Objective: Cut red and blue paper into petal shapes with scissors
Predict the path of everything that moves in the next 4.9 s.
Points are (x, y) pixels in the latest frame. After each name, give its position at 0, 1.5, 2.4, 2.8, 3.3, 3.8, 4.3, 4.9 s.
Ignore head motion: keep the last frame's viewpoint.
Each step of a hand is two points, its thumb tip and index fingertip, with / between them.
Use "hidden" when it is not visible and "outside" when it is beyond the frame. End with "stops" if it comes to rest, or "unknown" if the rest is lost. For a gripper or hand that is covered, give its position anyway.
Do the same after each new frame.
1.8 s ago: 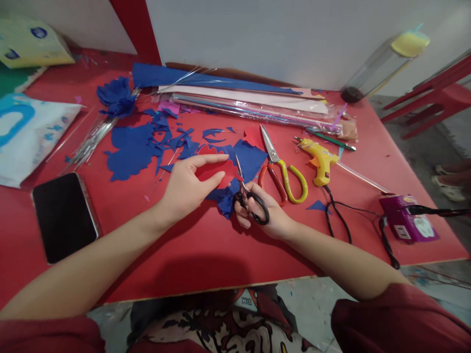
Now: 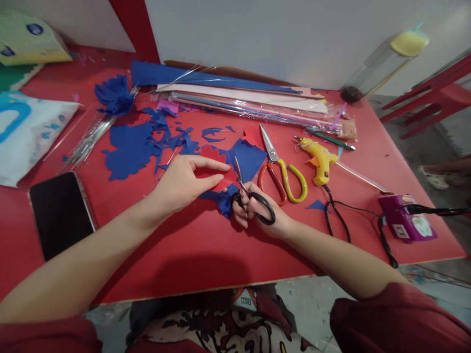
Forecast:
red paper petal layered with blue paper: (216, 170) (216, 174) (215, 174) (216, 175) stops
left hand: (224, 175)/(231, 169) (221, 180)/(230, 173) (219, 179)/(228, 171) (218, 181)/(227, 174) stops

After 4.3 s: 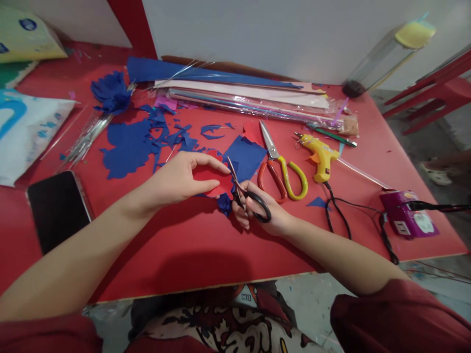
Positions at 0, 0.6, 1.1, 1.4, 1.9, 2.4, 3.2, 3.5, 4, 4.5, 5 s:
black-handled scissors: (243, 195) (243, 195) (242, 194) (242, 195) (242, 194) (241, 195) (242, 194) (243, 193) (247, 192) (249, 195) (260, 186)
red paper petal layered with blue paper: (216, 176) (215, 177) (215, 178) (215, 180) (215, 180) (215, 182) (215, 185) (217, 189) (220, 195) (226, 200) (233, 183)
left hand: (217, 182)/(228, 175) (216, 181)/(226, 174) (214, 182)/(226, 175) (217, 186)/(229, 176) (216, 186)/(228, 177) (215, 186)/(227, 177) (213, 190)/(227, 184) (215, 193)/(228, 187) (223, 200)/(234, 194) (229, 203)/(239, 197) (219, 182)/(212, 177)
right hand: (247, 199)/(245, 197) (245, 199)/(247, 197) (245, 199)/(248, 195) (245, 198)/(246, 195) (244, 199)/(247, 194) (243, 199)/(247, 194) (245, 198)/(247, 194) (248, 196)/(247, 193) (237, 203)/(250, 192) (233, 210)/(251, 192) (242, 195)/(262, 185)

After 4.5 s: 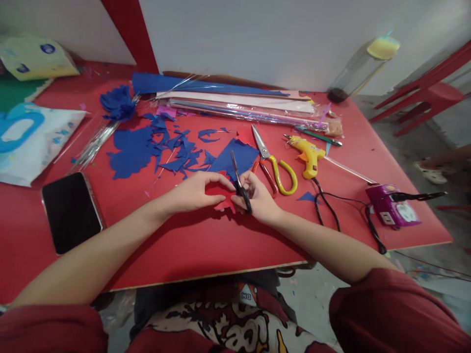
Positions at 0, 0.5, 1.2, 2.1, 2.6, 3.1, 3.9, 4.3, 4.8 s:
black-handled scissors: (241, 188) (252, 181) (244, 189) (245, 184) (241, 186) (241, 184) (236, 188) (240, 185) (239, 185)
red paper petal layered with blue paper: (221, 194) (227, 179) (221, 188) (214, 184) (216, 187) (209, 180) (198, 150) (212, 149) (212, 149)
left hand: (224, 197)/(233, 192) (214, 178)/(208, 173) (222, 199)/(226, 196) (217, 189)/(220, 190) (218, 193)/(221, 189) (208, 184)/(215, 184) (189, 163)/(208, 165) (203, 158)/(220, 165) (203, 161)/(221, 167)
right hand: (227, 202)/(244, 186) (235, 189)/(253, 179) (229, 202)/(247, 189) (229, 194)/(247, 183) (225, 196)/(244, 186) (227, 194)/(244, 186) (248, 204)/(235, 190) (249, 195)/(239, 186) (247, 194)/(240, 189)

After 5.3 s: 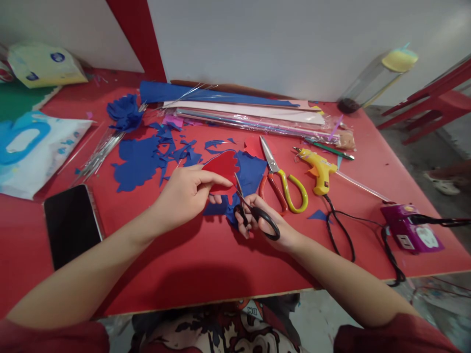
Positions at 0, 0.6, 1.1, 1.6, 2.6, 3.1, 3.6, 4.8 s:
left hand: (213, 181)/(229, 186) (213, 181)/(229, 187) (213, 181)/(229, 186) (213, 181)/(230, 187) (215, 181)/(231, 181) (215, 180)/(230, 180) (220, 180)/(231, 181) (224, 182)/(232, 177)
right hand: (261, 222)/(250, 212) (260, 221)/(249, 212) (257, 222)/(248, 210) (259, 222)/(248, 211) (263, 219)/(250, 209) (260, 219)/(250, 209) (259, 218)/(249, 208) (253, 215)/(248, 208)

